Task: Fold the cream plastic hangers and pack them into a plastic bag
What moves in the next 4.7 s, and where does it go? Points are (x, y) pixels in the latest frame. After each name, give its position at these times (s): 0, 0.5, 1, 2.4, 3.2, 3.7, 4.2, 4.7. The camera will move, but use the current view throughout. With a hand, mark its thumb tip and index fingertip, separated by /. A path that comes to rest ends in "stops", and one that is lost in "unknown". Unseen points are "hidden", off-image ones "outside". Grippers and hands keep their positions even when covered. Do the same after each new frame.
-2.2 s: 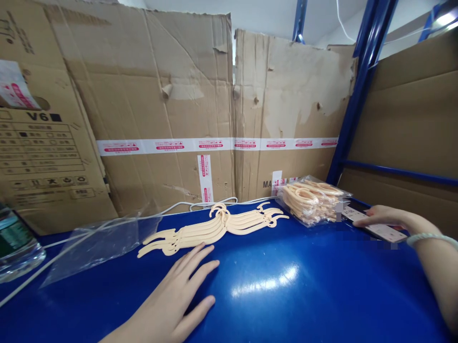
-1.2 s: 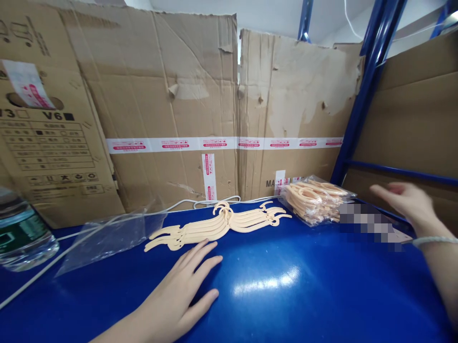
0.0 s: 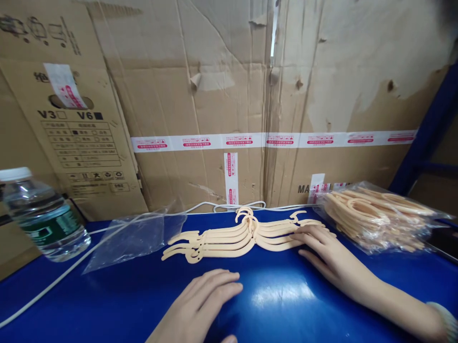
cream folding plastic hanger: (254, 240) (258, 237) (277, 215) (251, 238) (263, 305) (256, 307) (257, 287) (259, 284)
left hand: (230, 332)/(244, 291) (221, 316)/(238, 289) (203, 261)/(191, 237) (218, 266)/(216, 278) (224, 272)/(221, 261) (227, 288)/(224, 274) (233, 322)/(244, 274) outside/(247, 276)
right hand: (300, 249)/(288, 240) (301, 255)/(301, 261) (313, 248)/(308, 239) (315, 259)/(300, 246) (301, 259)/(308, 257) (304, 340)/(276, 294) (305, 341)/(274, 279) (305, 340)/(273, 278)

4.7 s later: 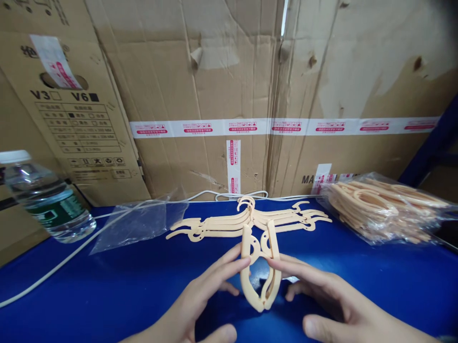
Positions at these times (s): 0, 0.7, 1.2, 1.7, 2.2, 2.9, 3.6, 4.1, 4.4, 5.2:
cream folding plastic hanger: (260, 270) (264, 275) (265, 276) (266, 274) (262, 289) (263, 295) (255, 274) (254, 276) (253, 279) (253, 280)
left hand: (238, 326)/(248, 262) (238, 336)/(247, 265) (240, 331)/(247, 263) (242, 329)/(250, 258) (229, 320)/(250, 290) (233, 326)/(254, 305) (228, 324)/(249, 281) (232, 323)/(246, 285) (227, 318)/(246, 286) (222, 296)/(244, 281)
right hand: (304, 323)/(274, 264) (306, 332)/(274, 269) (307, 332)/(275, 270) (305, 322)/(276, 271) (292, 322)/(264, 273) (295, 311)/(267, 299) (294, 338)/(266, 272) outside/(266, 277) outside/(267, 277) outside/(266, 278)

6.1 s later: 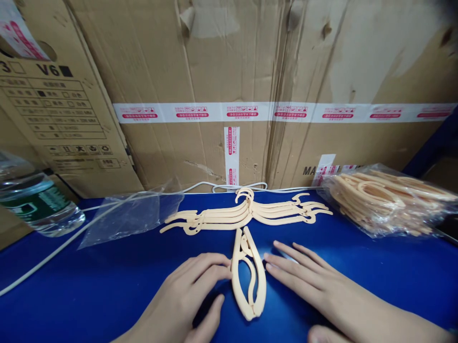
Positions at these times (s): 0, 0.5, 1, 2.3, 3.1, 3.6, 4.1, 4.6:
cream folding plastic hanger: (252, 216) (252, 216) (251, 216) (278, 180) (258, 208) (246, 227) (250, 229) (259, 277)
left hand: (216, 292)/(236, 282) (207, 269)/(214, 264) (206, 268)/(214, 264) (202, 248)/(201, 224) (200, 239)/(182, 211) (207, 244)/(208, 235) (210, 247)/(210, 241) (211, 247)/(207, 232)
right hand: (302, 342)/(266, 267) (306, 241)/(292, 216) (304, 238)/(290, 220) (321, 222)/(313, 211) (318, 241)/(300, 226) (320, 250)/(297, 237) (332, 245)/(303, 230) (306, 244)/(294, 234)

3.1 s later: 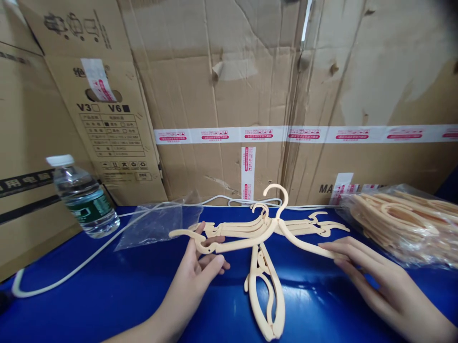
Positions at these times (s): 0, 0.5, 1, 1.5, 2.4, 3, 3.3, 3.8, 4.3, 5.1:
cream folding plastic hanger: (266, 291) (266, 291) (266, 291) (266, 291) (266, 291) (266, 291) (266, 291) (266, 291) (264, 285) (255, 282)
cream folding plastic hanger: (276, 224) (264, 242) (268, 244) (278, 293) (282, 305) (288, 307) (288, 305) (286, 319) (302, 292) (292, 287)
left hand: (221, 249)/(204, 222) (227, 255)/(227, 247) (230, 259)/(228, 253) (231, 258)/(227, 243) (256, 320)/(270, 296) outside/(275, 291) outside/(275, 289) outside/(284, 294) outside/(296, 336) outside/(277, 323)
right hand: (339, 262)/(318, 245) (341, 273)/(316, 257) (354, 268)/(322, 250) (325, 264)/(312, 253) outside/(296, 301) outside/(300, 312) outside/(304, 318) outside/(301, 323) (324, 333)/(298, 276) (319, 323)/(293, 277)

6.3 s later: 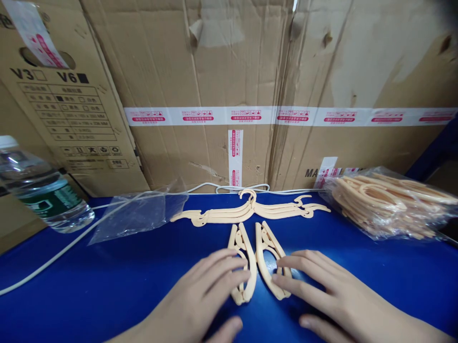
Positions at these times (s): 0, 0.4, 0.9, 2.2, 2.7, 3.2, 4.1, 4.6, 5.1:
cream folding plastic hanger: (255, 212) (255, 212) (255, 212) (271, 192) (262, 210) (254, 218) (259, 232) (265, 278) (270, 280)
left hand: (236, 312)/(254, 277) (216, 265)/(225, 266) (217, 267)/(228, 264) (214, 255)/(223, 245) (209, 244)/(200, 213) (214, 238)/(218, 235) (213, 239)/(216, 235) (218, 246)/(219, 237) (223, 246)/(220, 237)
right hand: (299, 314)/(270, 277) (306, 274)/(283, 243) (306, 246)/(294, 211) (315, 224)/(313, 223) (319, 235)/(307, 229) (323, 246)/(302, 234) (316, 235)/(306, 226) (310, 249)/(307, 233) (314, 252)/(310, 209)

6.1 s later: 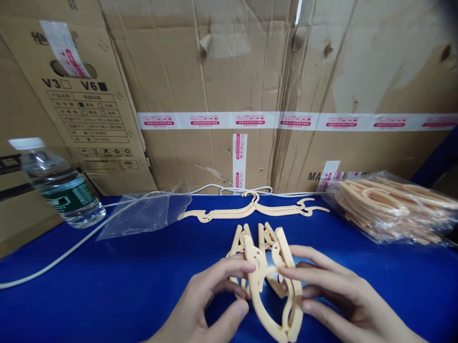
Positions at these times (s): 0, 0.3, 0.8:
left hand: (246, 298)/(258, 272) (246, 313)/(260, 270) (247, 308)/(258, 268)
right hand: (302, 297)/(281, 273) (306, 303)/(279, 272) (310, 330)/(280, 274)

